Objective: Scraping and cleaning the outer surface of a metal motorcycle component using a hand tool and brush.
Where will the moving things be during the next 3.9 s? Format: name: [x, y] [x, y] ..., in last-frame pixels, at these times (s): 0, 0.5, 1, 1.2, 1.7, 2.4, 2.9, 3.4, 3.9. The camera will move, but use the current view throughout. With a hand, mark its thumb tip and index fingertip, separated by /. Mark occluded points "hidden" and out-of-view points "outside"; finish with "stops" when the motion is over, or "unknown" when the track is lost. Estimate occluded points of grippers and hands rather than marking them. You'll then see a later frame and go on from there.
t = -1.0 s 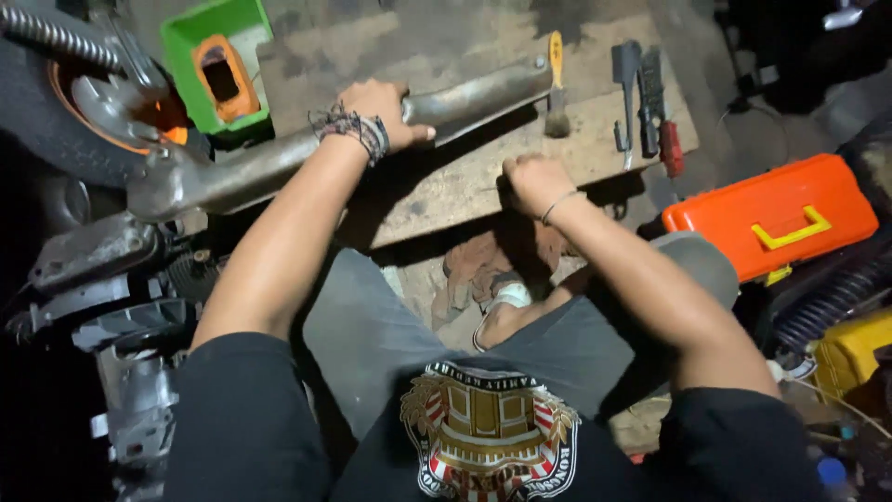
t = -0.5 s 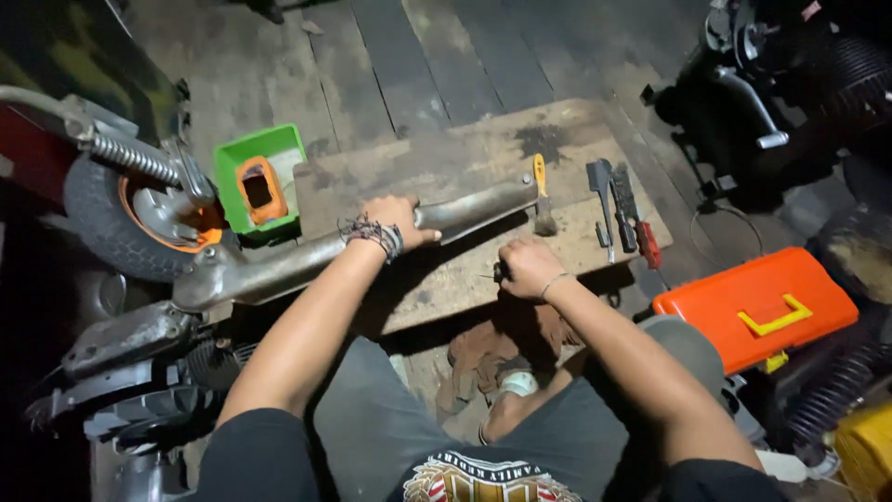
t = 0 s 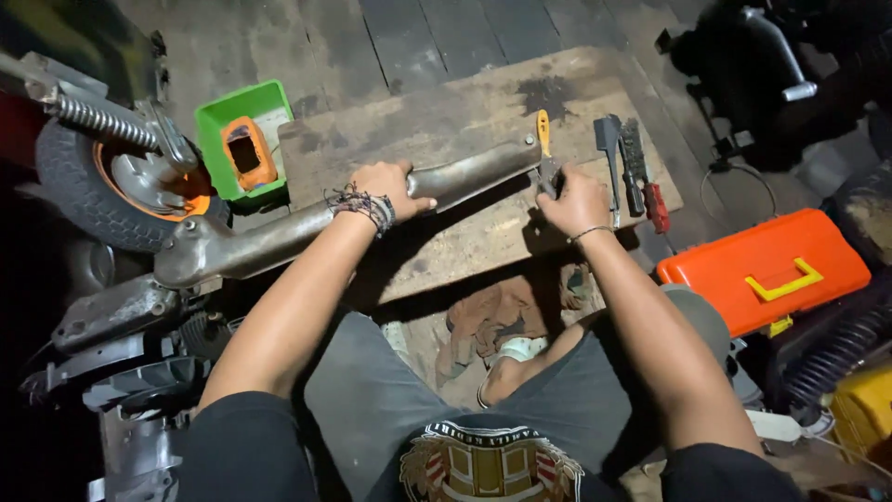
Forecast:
small dark scraping tool: [546, 183] [544, 180] [542, 180] [543, 181] [541, 184] [532, 185] [523, 193] [515, 199] [509, 200]
right hand: [539, 197]/[556, 186] [540, 194]/[556, 187] [539, 194]/[555, 185] [537, 198]/[552, 187] [536, 200]/[553, 188] [522, 206]/[540, 192] [516, 204]/[531, 191] [511, 204]/[526, 193] [506, 209]/[521, 200]

